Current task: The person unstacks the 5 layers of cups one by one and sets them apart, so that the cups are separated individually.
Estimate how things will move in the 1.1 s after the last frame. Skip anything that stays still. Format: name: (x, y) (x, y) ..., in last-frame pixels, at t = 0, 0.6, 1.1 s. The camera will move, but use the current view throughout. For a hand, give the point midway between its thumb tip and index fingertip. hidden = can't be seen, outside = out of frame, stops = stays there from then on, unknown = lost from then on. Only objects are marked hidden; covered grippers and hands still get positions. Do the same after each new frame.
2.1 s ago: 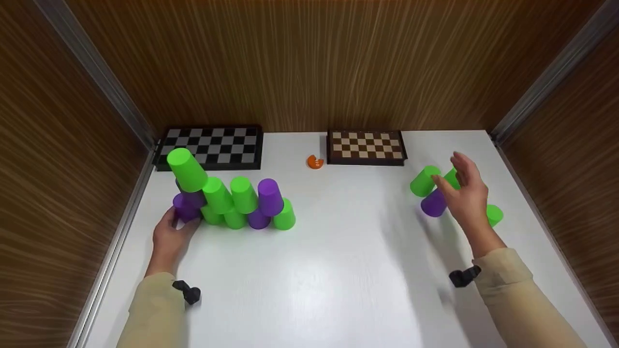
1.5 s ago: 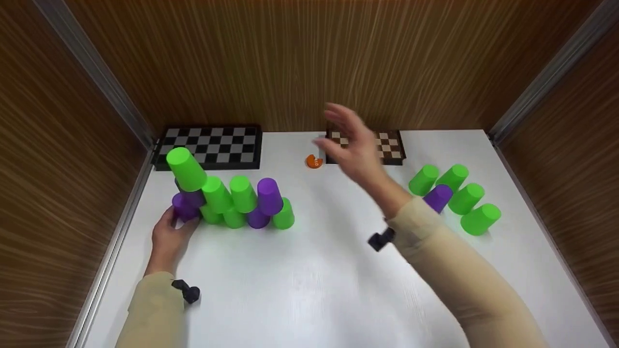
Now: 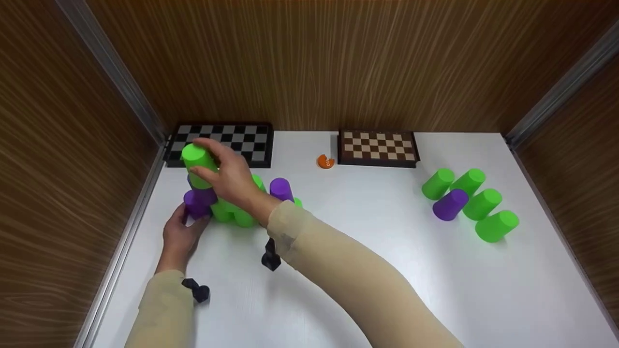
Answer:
green plastic cup: hidden (272, 139) (363, 154)

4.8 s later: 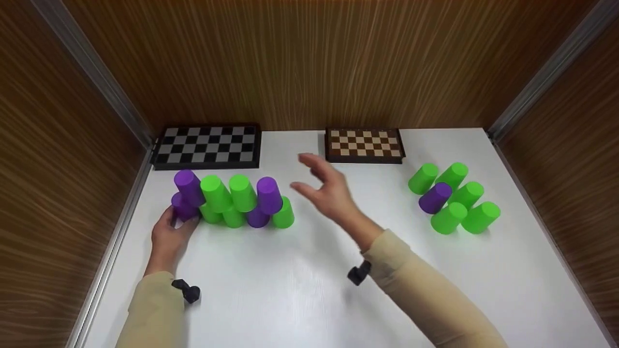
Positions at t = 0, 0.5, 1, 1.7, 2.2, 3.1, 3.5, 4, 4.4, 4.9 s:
purple plastic cup: (269, 195) (269, 195) (268, 194) (349, 171) (389, 174) (391, 179) stops
right hand: (302, 167) (272, 183) (272, 185) (356, 161) (398, 164) (402, 170) (405, 168) (404, 146) (345, 136) (264, 163)

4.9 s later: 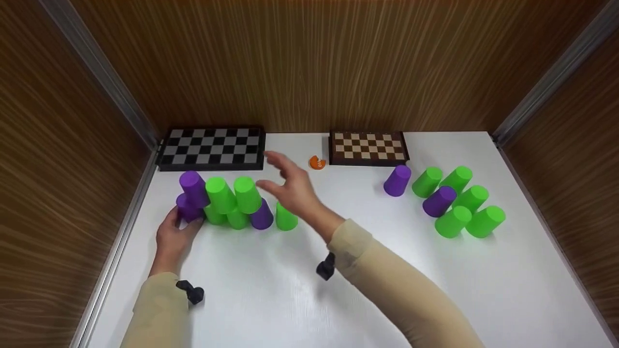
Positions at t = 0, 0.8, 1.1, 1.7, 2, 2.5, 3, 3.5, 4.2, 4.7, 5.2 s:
green plastic cup: (248, 194) (248, 192) (268, 181) (356, 178) (381, 187) (399, 198) (403, 199) stops
right hand: (267, 165) (250, 182) (273, 171) (362, 170) (388, 177) (409, 188) (412, 189) (416, 185) (370, 151) (269, 158) (223, 179)

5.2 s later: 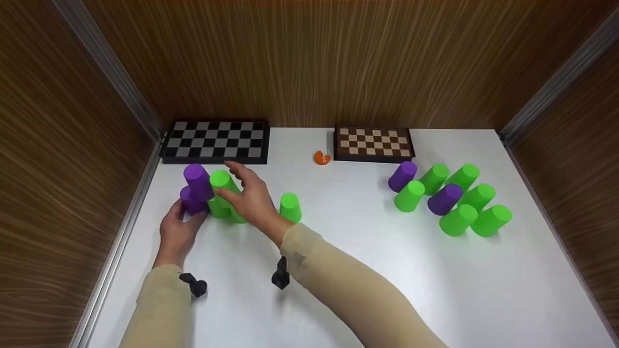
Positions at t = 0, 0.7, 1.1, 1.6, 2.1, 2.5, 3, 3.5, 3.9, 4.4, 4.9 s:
green plastic cup: (223, 186) (241, 178) (306, 170) (380, 186) (414, 210) (421, 215) stops
right hand: (227, 172) (246, 168) (312, 162) (388, 178) (424, 201) (430, 205) (434, 206) (437, 205) (442, 196) (411, 157) (293, 141)

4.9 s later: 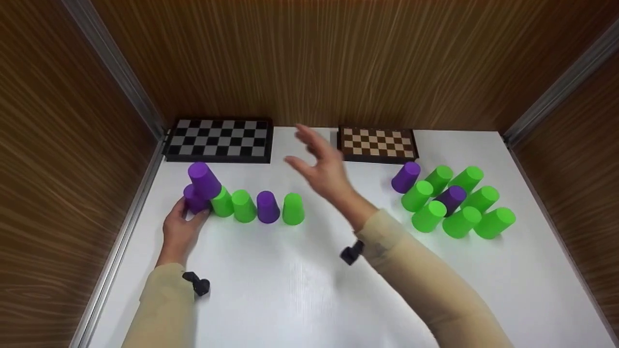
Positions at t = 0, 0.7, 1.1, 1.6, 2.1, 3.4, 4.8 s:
purple plastic cup: (204, 181) (204, 181) (202, 176) (249, 163) (334, 157) (374, 179) (378, 178)
right hand: (296, 140) (206, 163) (203, 169) (254, 150) (342, 145) (384, 168) (340, 170)

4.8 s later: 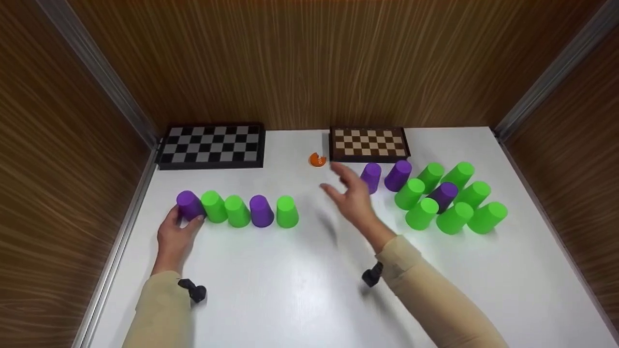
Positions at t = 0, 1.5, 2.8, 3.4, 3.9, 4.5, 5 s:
green plastic cup: (286, 212) (327, 199) (378, 201) stops
right hand: (332, 172) (334, 188) (386, 189) (387, 186) (376, 169) (287, 186) (263, 202)

